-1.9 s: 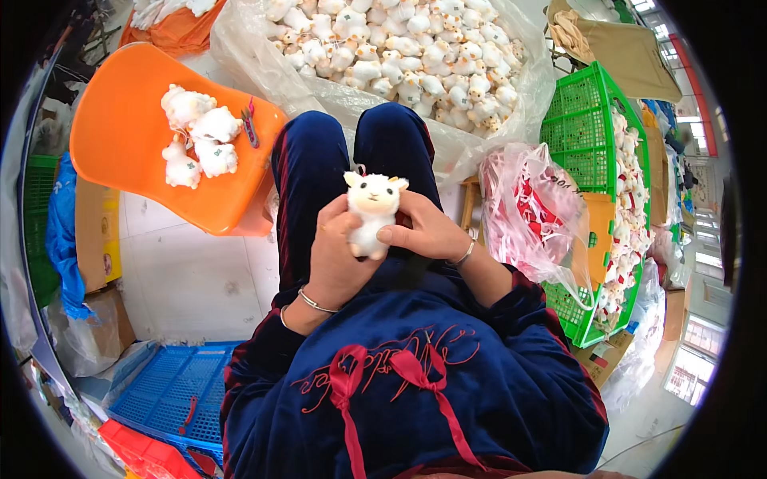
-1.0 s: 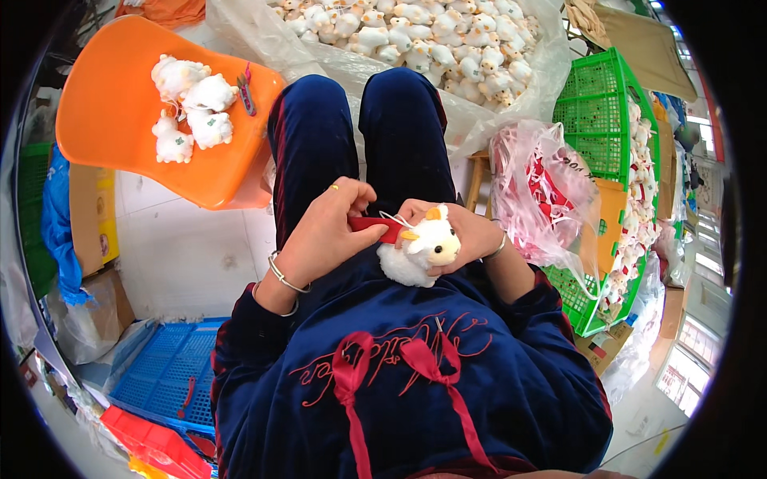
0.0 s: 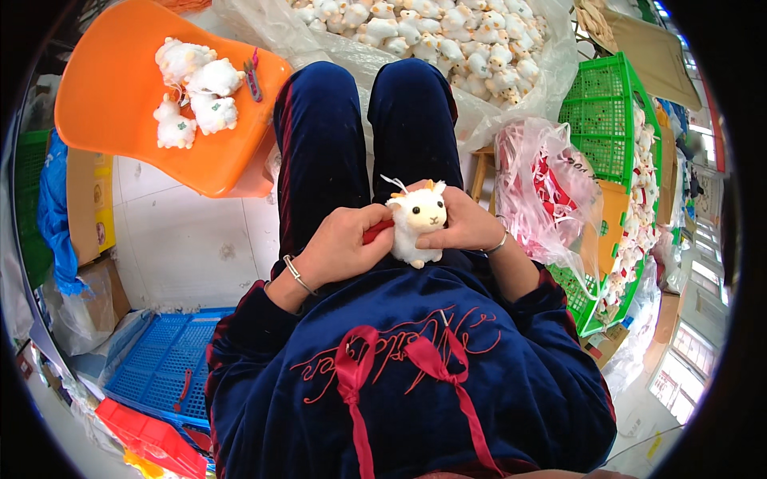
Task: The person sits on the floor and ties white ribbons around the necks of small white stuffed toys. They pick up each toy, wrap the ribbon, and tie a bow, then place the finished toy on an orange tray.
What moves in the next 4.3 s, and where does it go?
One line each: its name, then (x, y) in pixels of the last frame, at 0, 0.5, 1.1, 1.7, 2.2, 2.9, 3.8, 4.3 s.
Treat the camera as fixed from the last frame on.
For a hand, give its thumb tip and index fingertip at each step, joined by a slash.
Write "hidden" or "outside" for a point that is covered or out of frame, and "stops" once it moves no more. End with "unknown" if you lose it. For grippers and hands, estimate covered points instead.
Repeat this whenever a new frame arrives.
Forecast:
small white plush sheep: (417, 224) (406, 210) (395, 204) (380, 188) (377, 183) (387, 174) (388, 187) (387, 194)
red bib with pale ribbon ties: (378, 229) (378, 209) (370, 203) (360, 197) (358, 198) (375, 183) (397, 174) (389, 186)
left hand: (397, 238)/(392, 224) (401, 221)/(377, 214) (392, 214)/(377, 202) (376, 199)/(362, 189) (370, 196)/(354, 197) (384, 184)/(366, 178) (382, 167)/(383, 169) (362, 175)/(363, 192)
right hand: (414, 247)/(399, 203) (415, 222)/(436, 209) (417, 194)/(418, 197) (398, 187)/(398, 191) (397, 183)/(398, 183) (396, 192)/(400, 188) (389, 142)/(384, 142) (391, 217)/(401, 182)

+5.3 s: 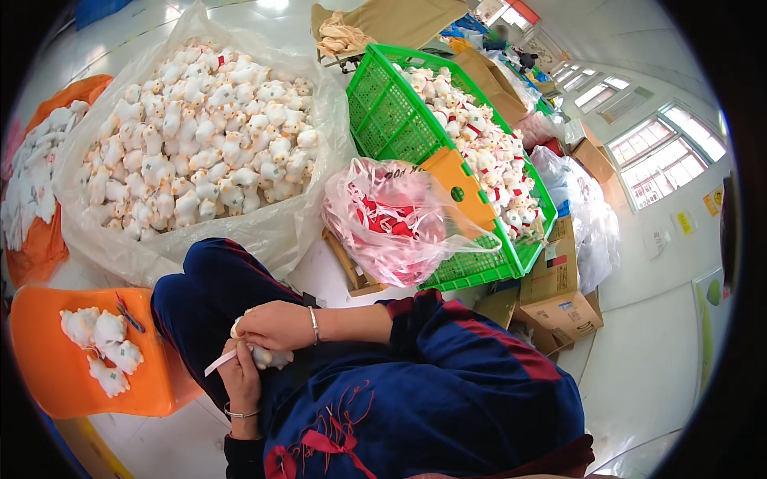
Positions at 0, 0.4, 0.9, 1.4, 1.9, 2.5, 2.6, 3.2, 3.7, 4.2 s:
red bib with pale ribbon ties: (236, 351) (252, 338) (258, 339) (246, 347) (249, 345) (247, 343) (247, 343) (246, 344) (250, 341) (263, 332)
right hand: (252, 343)/(249, 338) (256, 336)/(245, 334) (257, 338)/(245, 337) (252, 342)/(247, 342) (256, 343)/(252, 342) (247, 339)/(250, 332) (246, 340)/(248, 333) (249, 340)/(248, 332) (244, 325)/(239, 320) (274, 253)/(280, 263)

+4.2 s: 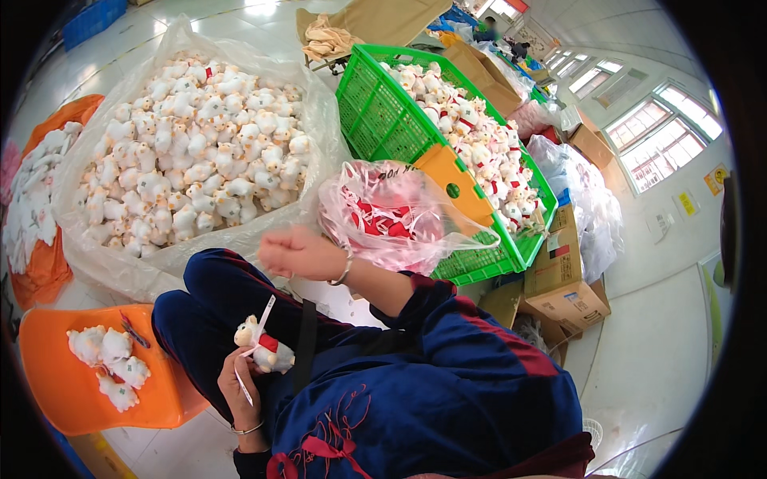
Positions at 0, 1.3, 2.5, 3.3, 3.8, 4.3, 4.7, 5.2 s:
red bib with pale ribbon ties: (265, 342) (249, 357) (252, 358) (263, 345) (276, 342) (274, 343) stops
left hand: (239, 355)/(251, 351) (243, 354)/(254, 350) (241, 361)/(253, 354) (262, 354)/(254, 344) (270, 355)/(262, 352) (273, 349)/(261, 337) (274, 352)/(261, 344) (271, 357)/(267, 354)
right hand: (269, 266)/(275, 275) (241, 345)/(239, 324) (259, 356)/(264, 349) (268, 350)/(266, 341) (276, 332)/(290, 338) (273, 337)/(287, 344) (272, 327)/(279, 336) (275, 337)/(274, 343)

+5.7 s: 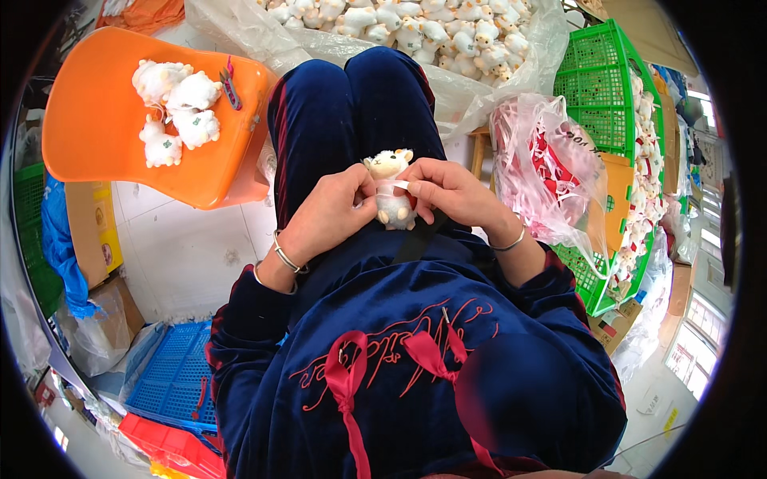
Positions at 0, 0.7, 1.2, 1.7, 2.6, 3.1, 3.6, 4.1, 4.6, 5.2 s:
red bib with pale ribbon ties: (394, 188) (398, 185) (393, 185) (405, 182) (405, 179) (406, 181) (399, 180) (405, 184) (409, 184) (408, 177)
left hand: (379, 199)/(370, 195) (389, 190)/(382, 176) (389, 188)/(382, 182) (397, 194)/(390, 175) (389, 190)/(387, 179) (390, 189)/(389, 183) (390, 184)/(388, 177) (393, 190)/(390, 186) (396, 188)/(391, 185) (397, 183)/(393, 181)
right hand: (409, 185)/(401, 193) (420, 189)/(411, 193) (406, 211)/(409, 212) (431, 152)/(430, 175) (430, 167)/(432, 186) (425, 176)/(425, 193) (404, 188)/(418, 190) (407, 186)/(409, 180) (416, 180)/(419, 177) (408, 178)/(409, 182)

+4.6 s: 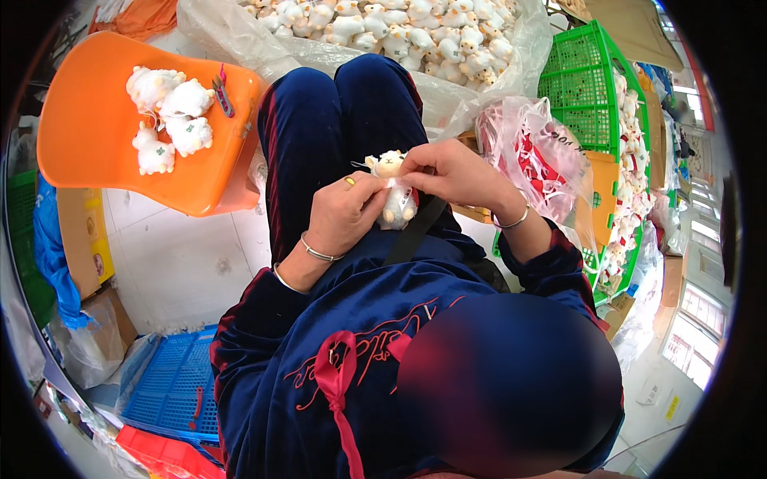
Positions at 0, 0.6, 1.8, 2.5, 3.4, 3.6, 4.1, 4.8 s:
left hand: (387, 190)/(382, 188) (388, 186)/(383, 185) (384, 192)/(381, 189) (384, 194)/(382, 191) (390, 194)/(385, 191) (385, 193)/(384, 187) (373, 202)/(371, 197) (373, 186)/(377, 178)
right hand: (406, 183)/(409, 180) (398, 181)/(399, 185) (401, 191)/(399, 184) (422, 177)/(423, 172) (413, 182)/(409, 176) (421, 179)/(424, 176) (412, 175)/(419, 196) (386, 190)/(393, 181)

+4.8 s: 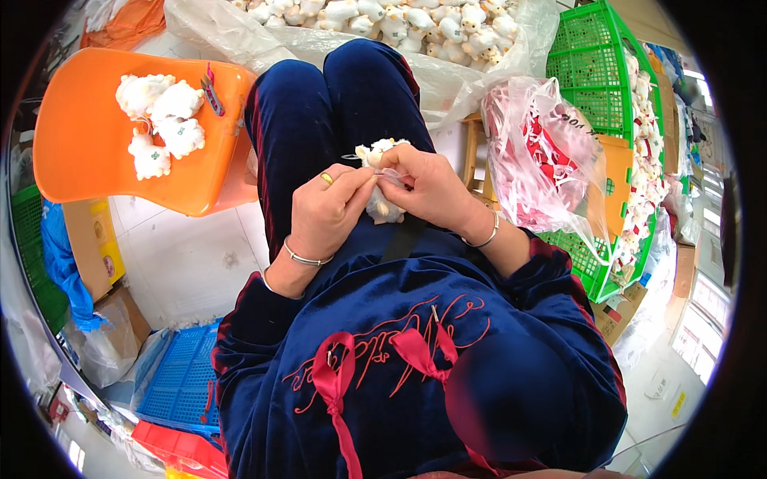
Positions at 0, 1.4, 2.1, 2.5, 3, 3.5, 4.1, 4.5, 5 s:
small white plush sheep: (382, 183) (390, 181) (396, 181) (398, 181) stops
red bib with pale ribbon ties: (386, 176) (392, 175) (404, 170) (408, 175) (407, 171) (410, 173) (415, 183) (415, 174) (415, 176)
left hand: (367, 180)/(371, 171) (388, 184)/(391, 180) (398, 179)/(398, 169) (404, 183)/(401, 177) (402, 179)/(405, 171) (401, 180)/(404, 174) (396, 181)/(398, 179) stops
right hand: (382, 183)/(388, 173) (399, 175)/(397, 170) (410, 161)/(407, 171) (413, 170)/(410, 172) (410, 173)/(412, 173) (422, 167)/(427, 176) (404, 165)/(413, 176) (443, 144)/(433, 167) (497, 133)/(484, 144)

